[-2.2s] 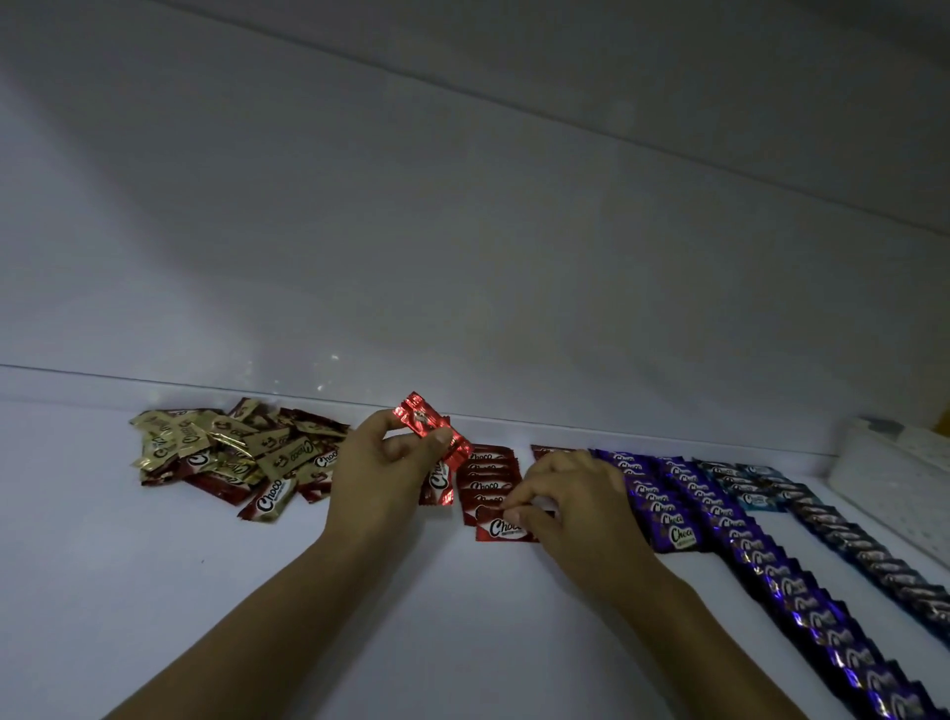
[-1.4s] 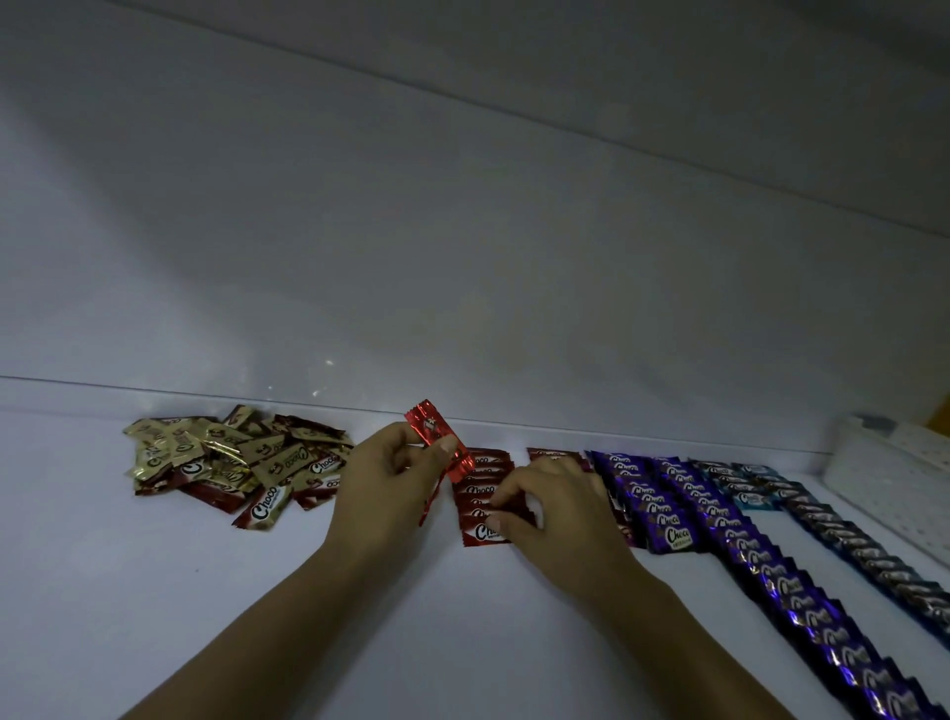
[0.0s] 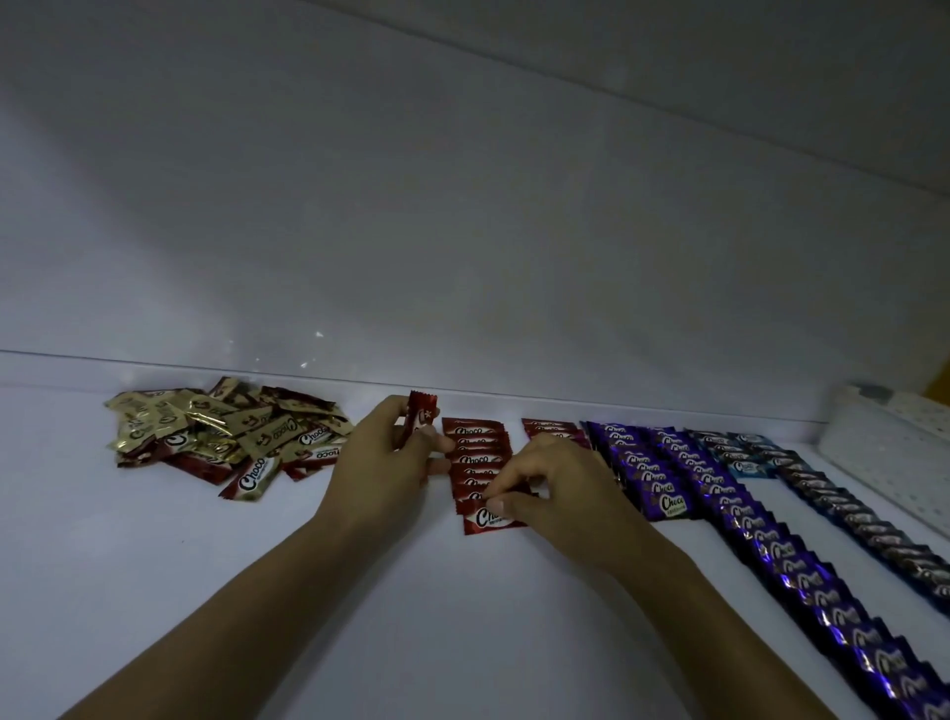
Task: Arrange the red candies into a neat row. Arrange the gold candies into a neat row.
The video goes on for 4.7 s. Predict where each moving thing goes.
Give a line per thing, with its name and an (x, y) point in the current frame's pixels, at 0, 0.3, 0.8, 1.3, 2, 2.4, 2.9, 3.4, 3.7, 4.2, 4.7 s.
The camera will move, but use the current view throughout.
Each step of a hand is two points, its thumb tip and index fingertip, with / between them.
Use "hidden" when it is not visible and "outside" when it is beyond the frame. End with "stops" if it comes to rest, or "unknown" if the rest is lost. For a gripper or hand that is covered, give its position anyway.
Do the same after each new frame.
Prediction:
red Choco candy: (417, 419) (428, 421) (514, 433) (511, 525) stops
pile of gold candies: (230, 434) (230, 434) (230, 434) (230, 434) (230, 434) (230, 434) (230, 434) (230, 434) (230, 434) (231, 432) (135, 454)
left hand: (427, 418)/(440, 407) (430, 394)/(451, 406) (493, 465)/(496, 472) (450, 443)/(443, 418) (447, 448)/(449, 427) (438, 457)/(441, 437) (443, 474)/(444, 447) (425, 466)/(417, 410) (417, 467)/(401, 398) (180, 497)/(175, 375) (166, 506)/(181, 382)
right hand: (479, 495)/(474, 491) (480, 487)/(488, 484) (522, 415)/(517, 426) (498, 516)/(478, 491) (497, 504)/(505, 491) (502, 528)/(503, 504) (505, 471)/(514, 447) (498, 467)/(526, 390) (476, 449)/(475, 408) (287, 397)/(312, 392) (151, 410)/(122, 432)

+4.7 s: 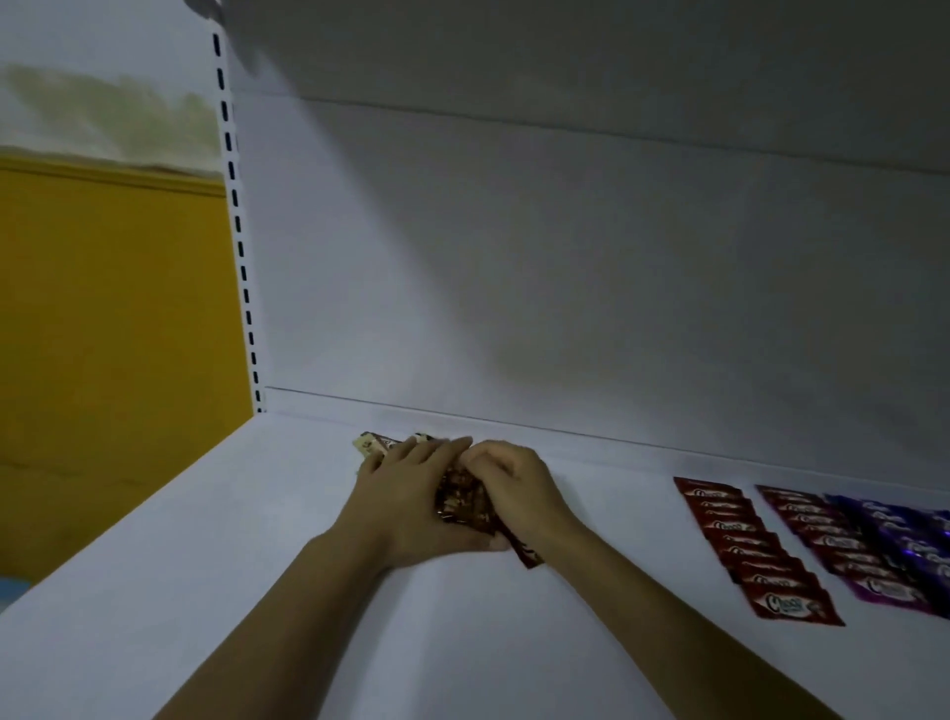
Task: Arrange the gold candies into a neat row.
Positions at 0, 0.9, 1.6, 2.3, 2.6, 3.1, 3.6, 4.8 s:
pile of gold candies: (453, 490) (442, 492) (439, 495) (482, 491) stops
bunch of gold candies: hidden (411, 417) (397, 413) (420, 427) (420, 425) (455, 448) (563, 438) (541, 430)
gold Choco candy: hidden hidden hidden (438, 529) (567, 478) (601, 475) (629, 473) (620, 474)
left hand: (503, 539)/(474, 432) (420, 403)/(438, 424) (396, 375)/(441, 377) (425, 390)/(463, 411) (426, 392)/(456, 402) (462, 419)/(485, 434) (572, 410)/(593, 424) (548, 412)/(563, 427)
right hand: (465, 455)/(452, 473) (445, 495)/(456, 457) (417, 510)/(423, 442) (467, 512)/(461, 535) (575, 460)/(567, 475) (547, 493)/(563, 486) (570, 487)/(595, 468) (625, 462)/(613, 464)

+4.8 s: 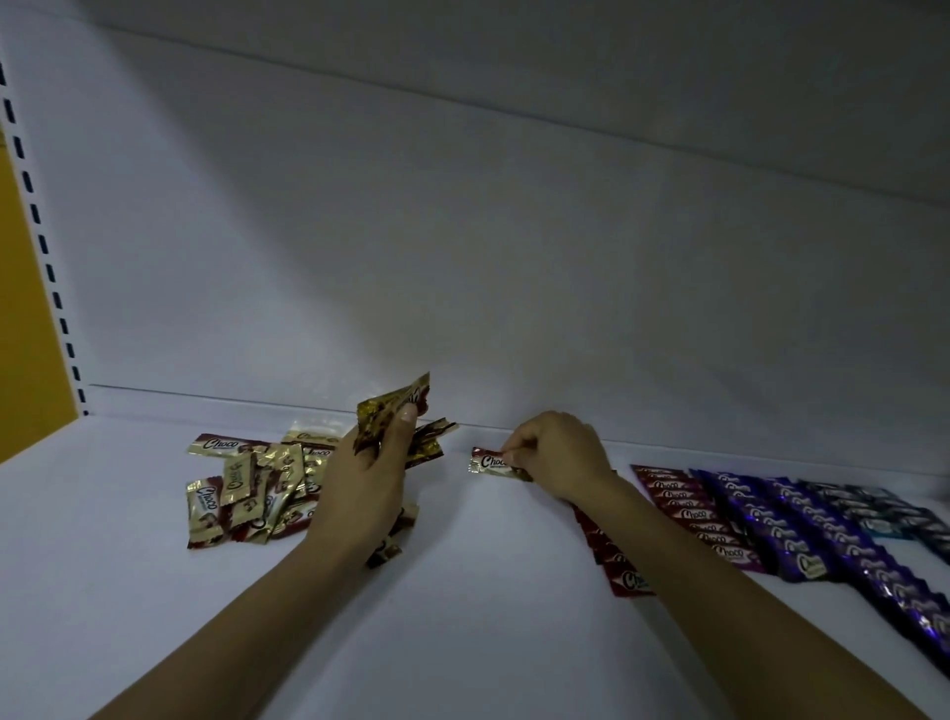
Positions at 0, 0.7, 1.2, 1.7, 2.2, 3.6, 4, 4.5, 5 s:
bunch of gold candies: (401, 423) (418, 437) (452, 470) (438, 457) (406, 430) (423, 440) (431, 445) (437, 473) (421, 457)
gold Choco candy: hidden hidden (478, 447) (540, 418) (498, 478) (493, 472) stops
gold Choco candy: hidden hidden hidden hidden hidden hidden hidden (490, 431) (507, 477)
left hand: (407, 403)/(426, 419) (430, 408)/(463, 445) (471, 454)/(493, 469) (448, 432)/(477, 456) (411, 399)/(435, 419) (432, 417)/(453, 422) (446, 426)/(469, 439) (452, 442)/(481, 466) (423, 426)/(452, 441)
right hand: (508, 450)/(497, 453) (493, 425)/(473, 435) (487, 436)/(479, 437) (534, 419)/(531, 411) (499, 460)/(491, 460) (496, 453)/(492, 448) (497, 413)/(483, 413) (497, 428)/(486, 422) (524, 470)/(503, 465)

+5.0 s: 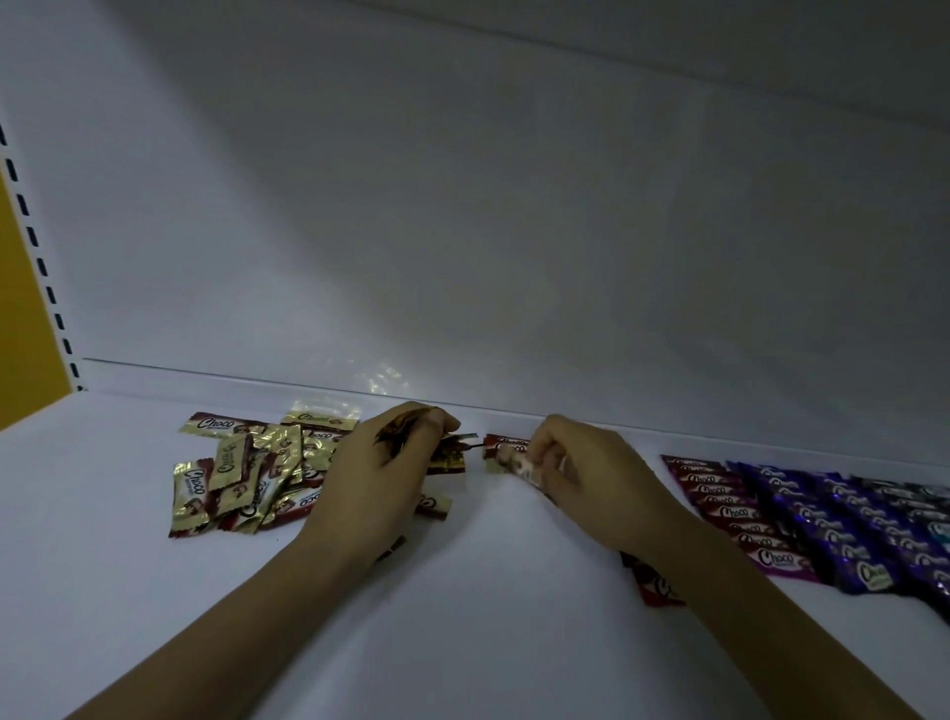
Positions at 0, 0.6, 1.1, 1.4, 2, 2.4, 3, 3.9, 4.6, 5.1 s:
bunch of gold candies: (427, 442) (432, 444) (433, 445) (428, 441) (430, 443) (433, 447) (466, 476) (447, 471) (427, 448) (431, 451)
gold Choco candy: hidden hidden hidden hidden hidden hidden hidden (502, 448) (557, 483) (509, 481)
left hand: (430, 408)/(462, 426) (433, 411)/(465, 426) (436, 410)/(469, 428) (432, 405)/(461, 426) (431, 407)/(460, 425) (437, 411)/(468, 430) (491, 438)/(516, 458) (473, 431)/(479, 468) (422, 381)/(457, 421) (417, 383)/(452, 430)
right hand: (543, 460)/(519, 453) (545, 476)/(530, 456) (533, 445)/(524, 439) (530, 452)/(523, 437) (534, 451)/(528, 435) (561, 448)/(556, 456) (537, 430)/(524, 442) (499, 429)/(492, 435) (543, 457)/(529, 439) (498, 457)/(490, 457)

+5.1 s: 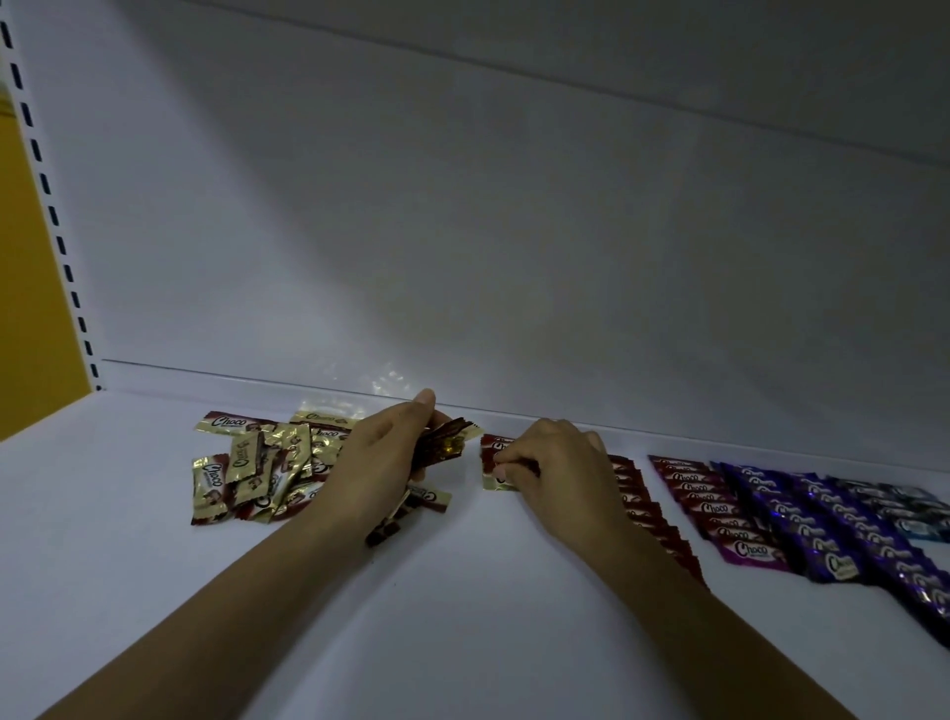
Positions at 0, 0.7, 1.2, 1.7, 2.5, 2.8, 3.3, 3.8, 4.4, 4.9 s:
bunch of gold candies: (433, 447) (431, 445) (434, 458) (432, 463) (408, 450) (409, 451) (412, 453) (411, 453) (430, 469) (437, 468)
gold Choco candy: hidden hidden (468, 430) (504, 398) (540, 413) (530, 449) (509, 487) stops
gold Choco candy: hidden hidden hidden hidden hidden hidden hidden hidden (470, 430) (487, 409)
left hand: (421, 384)/(452, 428) (416, 379)/(453, 426) (428, 388)/(469, 430) (447, 421)/(471, 442) (420, 404)/(442, 421) (419, 405)/(441, 417) (424, 407)/(443, 420) (421, 406)/(443, 417) (455, 423)/(474, 428) (454, 430)/(461, 454)
right hand: (494, 454)/(487, 455) (518, 476)/(521, 457) (485, 417)/(468, 430) (538, 386)/(520, 395) (543, 411)/(538, 398) (534, 437)/(516, 420) (506, 462)/(494, 460) (507, 484)/(504, 468) (484, 435)/(471, 441) (508, 404)/(487, 412)

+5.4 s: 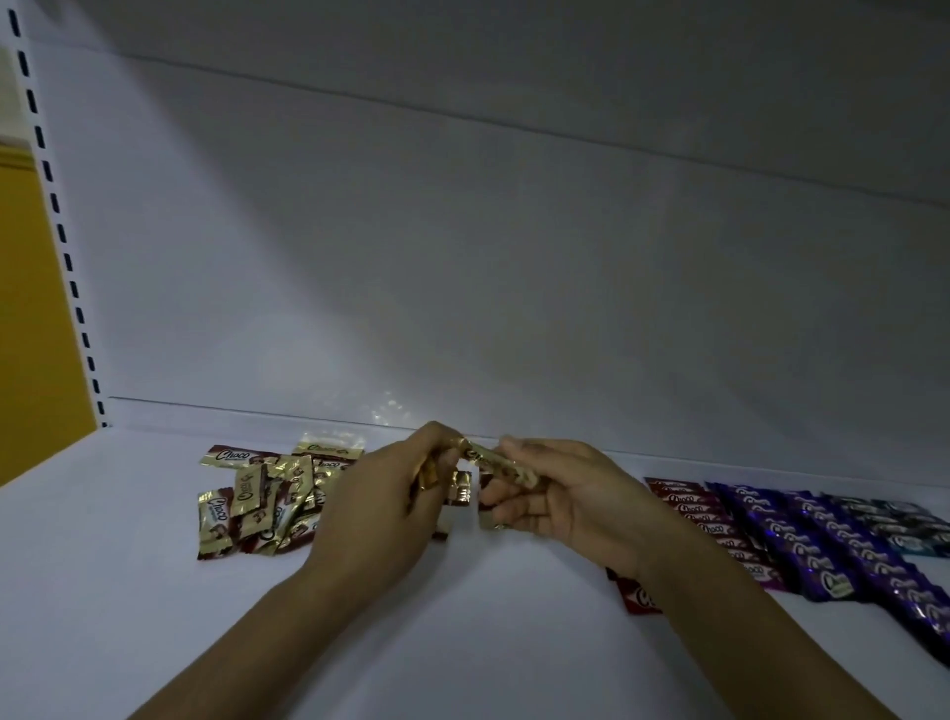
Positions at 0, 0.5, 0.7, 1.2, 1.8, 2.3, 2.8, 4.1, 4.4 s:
bunch of gold candies: (438, 478) (411, 464) (412, 463) (408, 486) (433, 518) (412, 470) (408, 474) (407, 529) (396, 541)
gold Choco candy: (497, 465) (519, 542) (516, 533) stops
gold Choco candy: hidden hidden hidden hidden (485, 455) (520, 505) (518, 542) (510, 543) (510, 543)
gold Choco candy: hidden hidden hidden hidden hidden hidden hidden (493, 455) (527, 539)
left hand: (448, 451)/(461, 456) (423, 433)/(449, 438) (421, 432)/(448, 436) (418, 432)/(446, 429) (467, 467)/(479, 477) (447, 449)/(459, 461) (437, 448)/(454, 458) (428, 452)/(452, 464) (431, 451)/(451, 466)
right hand: (501, 446)/(475, 470) (514, 536)/(512, 527) (510, 529)/(510, 520) (460, 492)/(474, 472) (505, 439)/(503, 450) (519, 500)/(514, 494) (507, 529)/(515, 527) (493, 452)/(481, 448) (527, 505)/(523, 513)

